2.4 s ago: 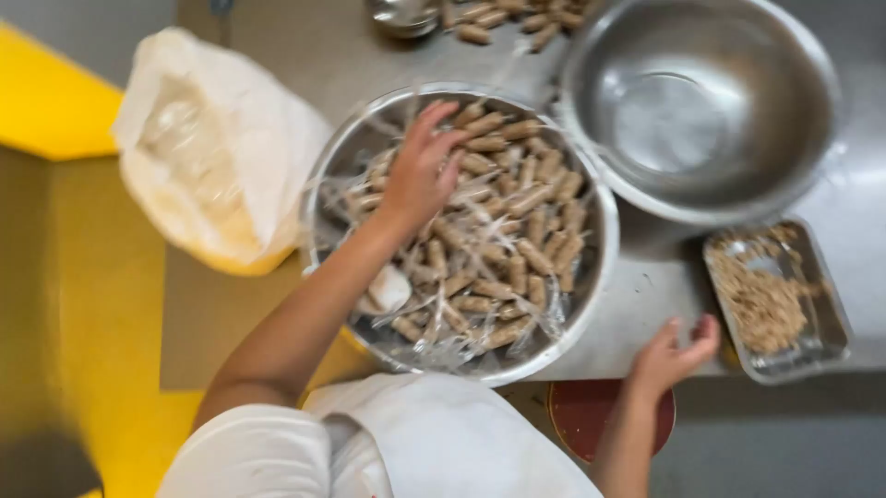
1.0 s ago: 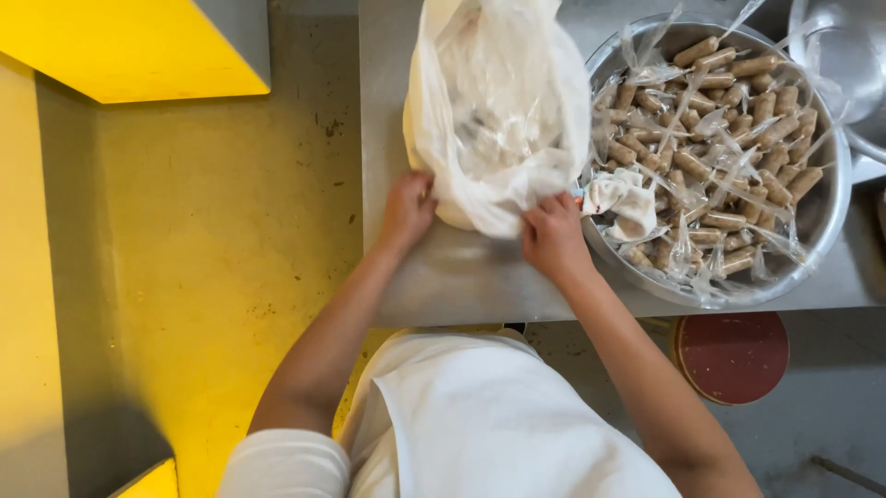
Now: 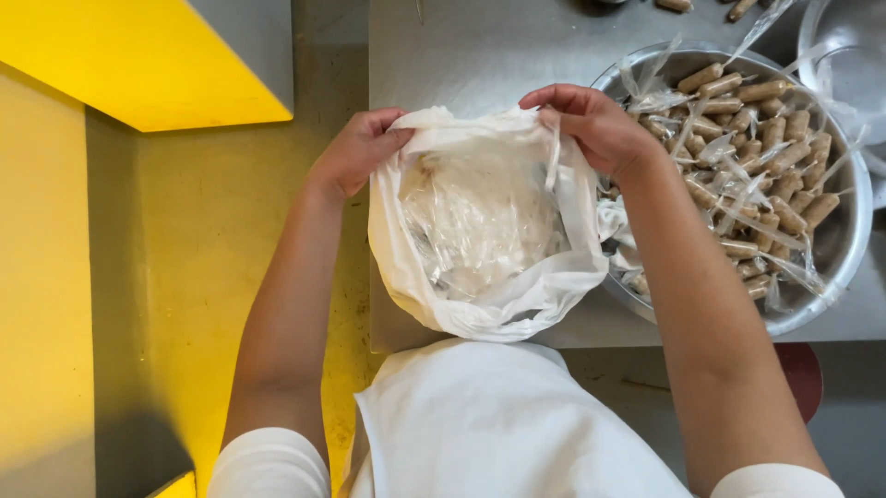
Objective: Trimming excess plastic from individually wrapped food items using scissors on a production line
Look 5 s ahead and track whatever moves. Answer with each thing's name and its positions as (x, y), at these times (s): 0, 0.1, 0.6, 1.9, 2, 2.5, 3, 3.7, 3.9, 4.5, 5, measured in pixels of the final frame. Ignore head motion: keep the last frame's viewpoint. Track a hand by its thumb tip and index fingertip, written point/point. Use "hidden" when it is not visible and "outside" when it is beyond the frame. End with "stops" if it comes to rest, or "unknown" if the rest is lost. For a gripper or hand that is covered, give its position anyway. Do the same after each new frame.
white plastic bag of wrapper scraps: (485, 221) (484, 216) (466, 206) (481, 213) (481, 213) (481, 213) (481, 196) (517, 187) (517, 187) (517, 187) (495, 202)
blue-grey handled scissors: hidden hidden hidden (408, 19) (409, 34) (330, 89) (446, 271) (509, 252) (529, 276) (293, 197) (308, 197)
small white cloth: (615, 228) (615, 228) (615, 228) (615, 228) (615, 228) (615, 228) (615, 228) (597, 305) hidden hidden hidden
left hand: (416, 127)/(425, 131) (417, 116)/(427, 122) (382, 78)/(396, 81) outside (392, 26)/(396, 16) (344, 131)/(361, 99) (447, 319)/(453, 266) (521, 305)/(533, 245) (528, 323)/(544, 264) (365, 236)/(341, 188) (348, 210)/(335, 200)
right hand: (538, 120)/(526, 111) (535, 115)/(528, 105) (476, 244)/(464, 229) (679, 341)/(677, 325) (658, 336)/(656, 319) (666, 258)/(656, 242) (536, 170)/(538, 135) (630, 323)/(620, 317) (557, 256)/(561, 240) (556, 244)/(559, 224) (629, 313)/(614, 294)

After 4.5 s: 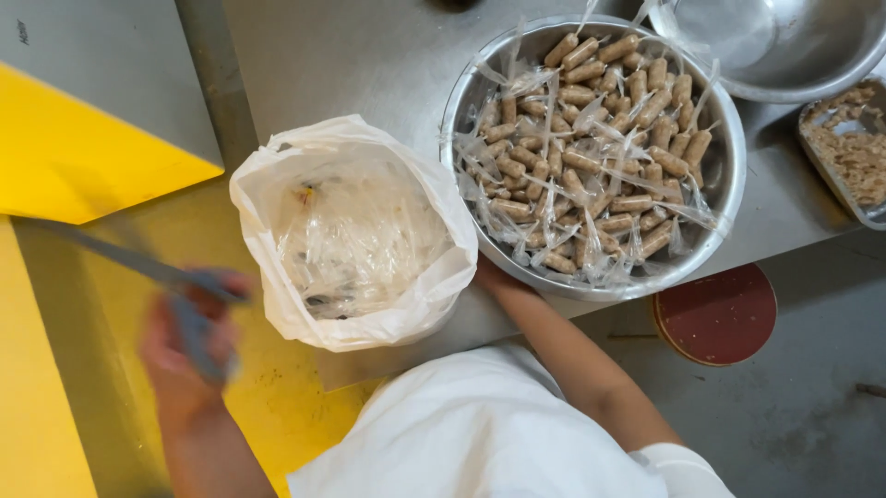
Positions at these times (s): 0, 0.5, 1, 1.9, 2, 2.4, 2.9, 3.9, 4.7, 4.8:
white plastic bag of wrapper scraps: (354, 232) (399, 219) (376, 222) stops
blue-grey handled scissors: (169, 281) (198, 272) (219, 266) (263, 247) (281, 242) (337, 257) (362, 275) (351, 342) (367, 343) (367, 342)
bunch of wrapped sausages: hidden hidden hidden (671, 158) (671, 155) (675, 157) (726, 142) (431, 210) (419, 252) (419, 250)
left hand: (226, 309)/(194, 268) (256, 266)/(243, 259) (263, 278)/(225, 260) (318, 275)/(275, 240) (334, 276)/(291, 235) (379, 296)/(340, 246) (410, 320)/(373, 268) (352, 383)/(347, 368) (372, 381)/(365, 377) (374, 384)/(362, 379)
right hand: (457, 248)/(462, 225) (527, 301)/(506, 287) (578, 165)/(579, 149) (660, 165)/(676, 141) (655, 171)/(669, 155) (636, 196)/(674, 154) (699, 148)/(709, 139) (420, 251)/(404, 181) (431, 277)/(397, 222) (431, 276)/(395, 221)

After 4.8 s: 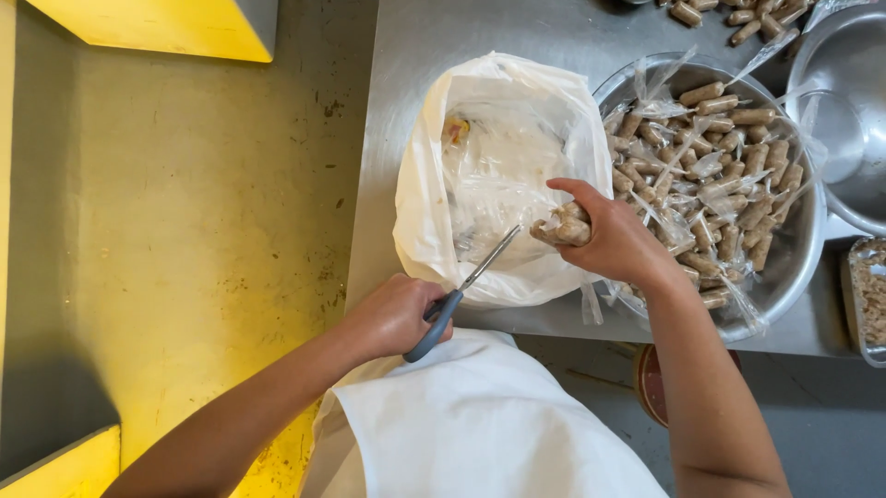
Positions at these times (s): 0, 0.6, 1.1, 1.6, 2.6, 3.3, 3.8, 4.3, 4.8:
blue-grey handled scissors: (458, 293) (461, 288) (466, 290) (467, 285) (532, 296) (518, 277) (512, 276) (508, 267) (507, 269)
bunch of wrapped sausages: (562, 227) (555, 232) (562, 218) (544, 223) (628, 137) (609, 158) (601, 167) (597, 183) (594, 192)
left hand: (456, 336)/(437, 327) (454, 331)/(445, 326) (460, 330)/(454, 322) (464, 320)/(467, 316) (534, 341)/(536, 347) (527, 313)/(530, 320) (520, 311)/(521, 319) (518, 298)/(519, 308) (516, 298)/(516, 308)
right hand: (565, 256)/(548, 189) (568, 258)/(542, 191) (571, 240)/(558, 175) (561, 235)/(550, 185) (623, 133)/(618, 105) (604, 153)/(600, 128) (588, 159)/(595, 145) (573, 169)/(589, 175) (577, 181)/(594, 183)

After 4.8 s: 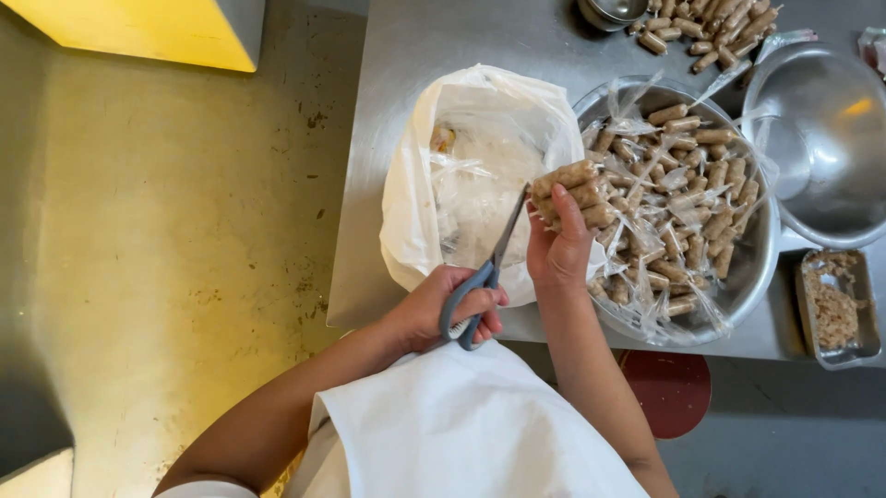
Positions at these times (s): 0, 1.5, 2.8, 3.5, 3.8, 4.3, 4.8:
blue-grey handled scissors: (491, 266) (580, 264) (604, 273) (624, 269) (687, 224) (679, 212) (653, 220)
bunch of wrapped sausages: (572, 196) (801, 136) stops
bunch of wrapped sausages: hidden hidden (713, 245) (765, 243) (707, 235) (721, 252) (751, 240)
left hand: (501, 293)/(501, 305) (597, 287)/(596, 292) (618, 299)/(613, 293) (640, 307)/(640, 267) (699, 269)/(691, 220) (680, 250)/(691, 197) (668, 256)/(656, 210)
right hand: (556, 183)/(572, 187) (722, 212)/(731, 206) (702, 244)/(718, 249) (792, 241)/(748, 222) (711, 243)/(693, 200) (697, 275)/(726, 194) (746, 253)/(772, 215)

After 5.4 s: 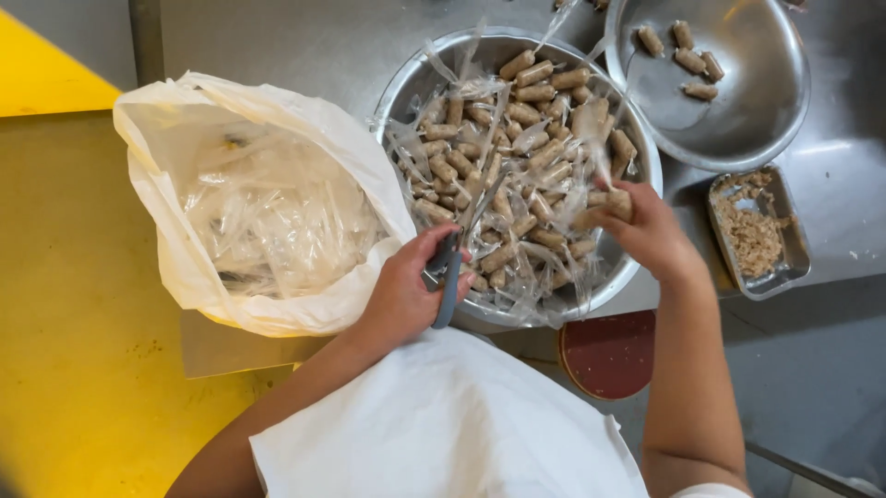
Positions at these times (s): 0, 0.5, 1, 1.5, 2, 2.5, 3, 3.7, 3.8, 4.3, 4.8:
blue-grey handled scissors: (458, 242) (458, 243) (455, 250) (440, 251) (396, 265) (217, 329) (249, 333) (250, 332) (246, 330) (232, 322) (241, 332)
bunch of wrapped sausages: (605, 208) (569, 214) (542, 236) (538, 191) (499, 239) (524, 214) (336, 213) (302, 238) (300, 242) (310, 249) (333, 230)
left hand: (477, 277)/(461, 228) (472, 285)/(461, 236) (470, 292)/(459, 240) (460, 292)/(448, 241) (423, 304)/(413, 256) (249, 385)/(246, 334) (253, 391)/(252, 362) (249, 382)/(246, 370) (246, 380)/(243, 376) (234, 373)/(235, 371) (238, 380)/(242, 369)
right hand: (611, 216)/(622, 172) (565, 226)/(574, 210) (529, 252)/(545, 232) (532, 208)/(545, 183) (494, 271)/(480, 251) (504, 257)/(515, 205) (323, 269)/(328, 205) (293, 284)/(299, 228) (293, 286)/(297, 232) (322, 276)/(304, 238) (356, 248)/(344, 218)

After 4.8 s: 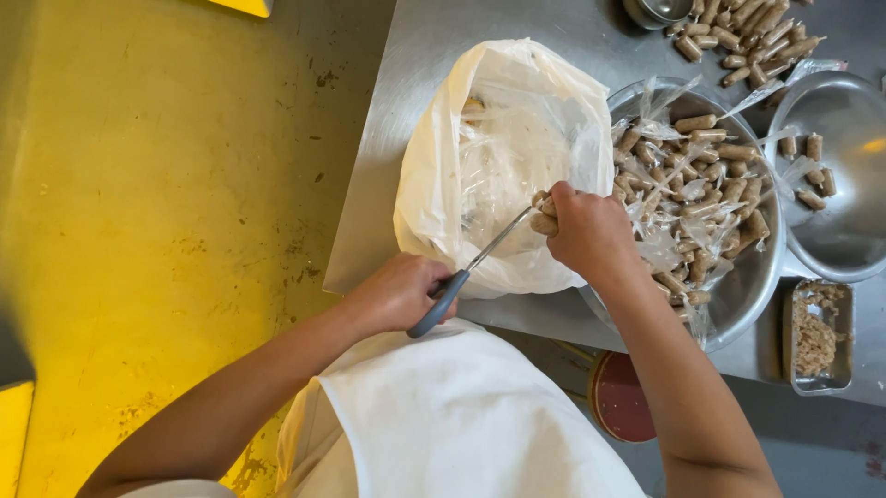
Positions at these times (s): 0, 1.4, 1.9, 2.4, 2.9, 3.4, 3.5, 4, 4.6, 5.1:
blue-grey handled scissors: (465, 273) (539, 275) (529, 262) (528, 261) (522, 270) (518, 265) (513, 264) (518, 259) (504, 244) (503, 242)
bunch of wrapped sausages: (545, 213) (631, 160) (626, 165) (604, 181) (614, 177) (605, 181) (604, 183) (598, 194) (679, 196) (843, 184)
left hand: (458, 312)/(448, 303) (542, 313)/(541, 322) (534, 303)/(531, 308) (535, 298)/(533, 302) (525, 314)/(522, 312) (518, 308)/(517, 308) (516, 304)/(516, 305) (522, 299)/(521, 298) (514, 276)/(510, 277) (517, 269)/(513, 272)
right hand: (562, 235)/(559, 206) (635, 155)/(635, 132) (641, 162)/(626, 146) (629, 172)/(604, 168) (637, 169)/(613, 165) (627, 174)/(604, 168) (628, 174)/(605, 170) (624, 186)/(606, 182) (728, 186)/(706, 190) (700, 220)/(698, 195)

